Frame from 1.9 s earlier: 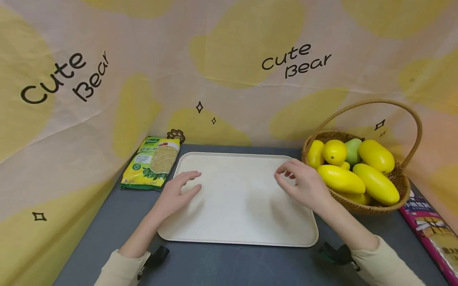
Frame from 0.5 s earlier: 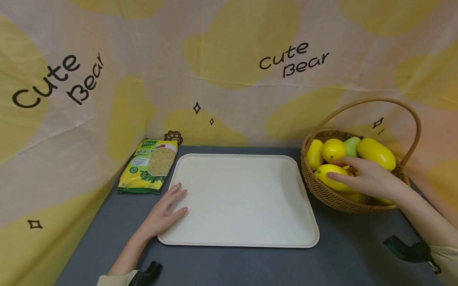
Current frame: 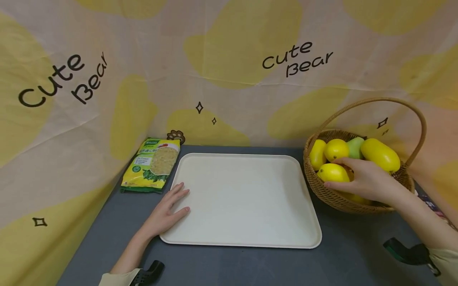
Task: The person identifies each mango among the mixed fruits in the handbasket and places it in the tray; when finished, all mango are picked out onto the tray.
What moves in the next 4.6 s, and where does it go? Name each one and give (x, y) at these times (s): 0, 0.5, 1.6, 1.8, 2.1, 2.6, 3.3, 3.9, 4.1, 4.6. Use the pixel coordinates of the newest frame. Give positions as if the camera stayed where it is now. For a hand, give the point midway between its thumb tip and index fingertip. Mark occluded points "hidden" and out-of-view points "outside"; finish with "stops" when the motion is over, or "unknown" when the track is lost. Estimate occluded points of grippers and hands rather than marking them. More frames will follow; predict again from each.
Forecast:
yellow mango: (335, 175) (308, 162) (211, 172) (210, 170) (208, 169) (200, 167) (195, 167) stops
left hand: (186, 200) (186, 200) (186, 200) (186, 203) (185, 211) (178, 213) (170, 215) (170, 215) unknown
right hand: (327, 174) (300, 163) (205, 177) (203, 176) (199, 172) (193, 169) (190, 167) (189, 166) (190, 165) (209, 164)

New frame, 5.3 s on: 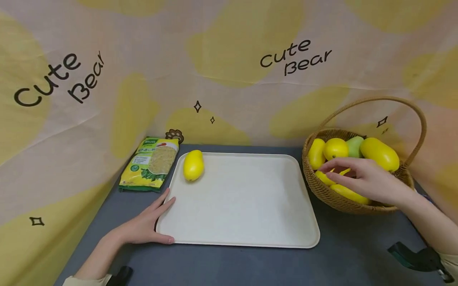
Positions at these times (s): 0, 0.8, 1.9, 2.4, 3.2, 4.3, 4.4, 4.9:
yellow mango: (378, 183) (377, 182) (368, 177) (348, 164) (272, 175) (231, 167) (229, 166) (223, 164)
right hand: (321, 176) (374, 177) (362, 171) (353, 159) (273, 173) (230, 164) (229, 163) (221, 161)

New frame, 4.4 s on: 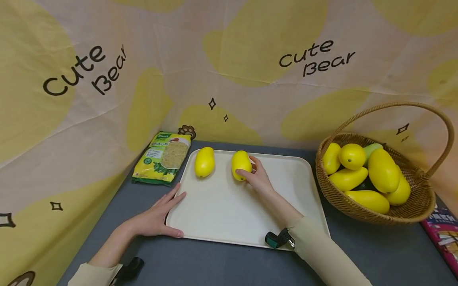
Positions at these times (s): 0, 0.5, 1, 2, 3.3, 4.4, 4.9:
right hand: (240, 163) (233, 160) (231, 162) (236, 162) (317, 176) (375, 176) (375, 174)

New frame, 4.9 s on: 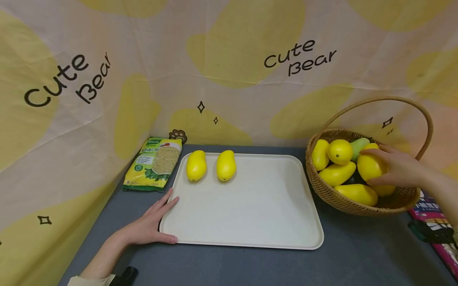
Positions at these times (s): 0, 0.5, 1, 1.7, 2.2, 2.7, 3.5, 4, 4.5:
yellow mango: (371, 164) (366, 152) (342, 157) (292, 177) (269, 179) (256, 173) (252, 168) stops
right hand: (362, 168) (359, 152) (342, 157) (291, 177) (266, 179) (253, 172) (251, 168) stops

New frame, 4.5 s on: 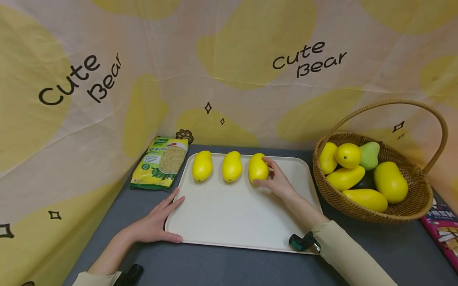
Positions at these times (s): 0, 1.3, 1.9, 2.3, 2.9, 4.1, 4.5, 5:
yellow mango: (348, 156) (348, 156) (348, 156) (348, 156) (348, 156) (357, 154) (346, 168) (298, 177)
right hand: (256, 169) (272, 173) (320, 171) (352, 153) (341, 150) (351, 150) (342, 168) (290, 186)

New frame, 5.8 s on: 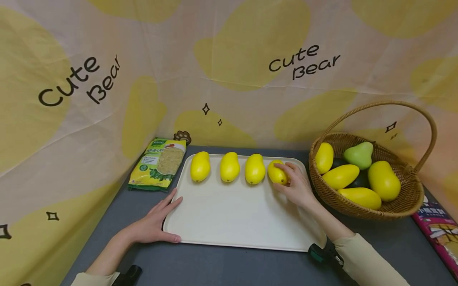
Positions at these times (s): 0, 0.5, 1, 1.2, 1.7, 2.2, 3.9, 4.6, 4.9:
yellow mango: (384, 180) (384, 180) (384, 180) (384, 180) (384, 180) (384, 180) (381, 179) (362, 168) (324, 176)
right hand: (272, 175) (276, 174) (277, 174) (277, 174) (277, 174) (283, 181) (373, 175) (364, 160) (330, 168)

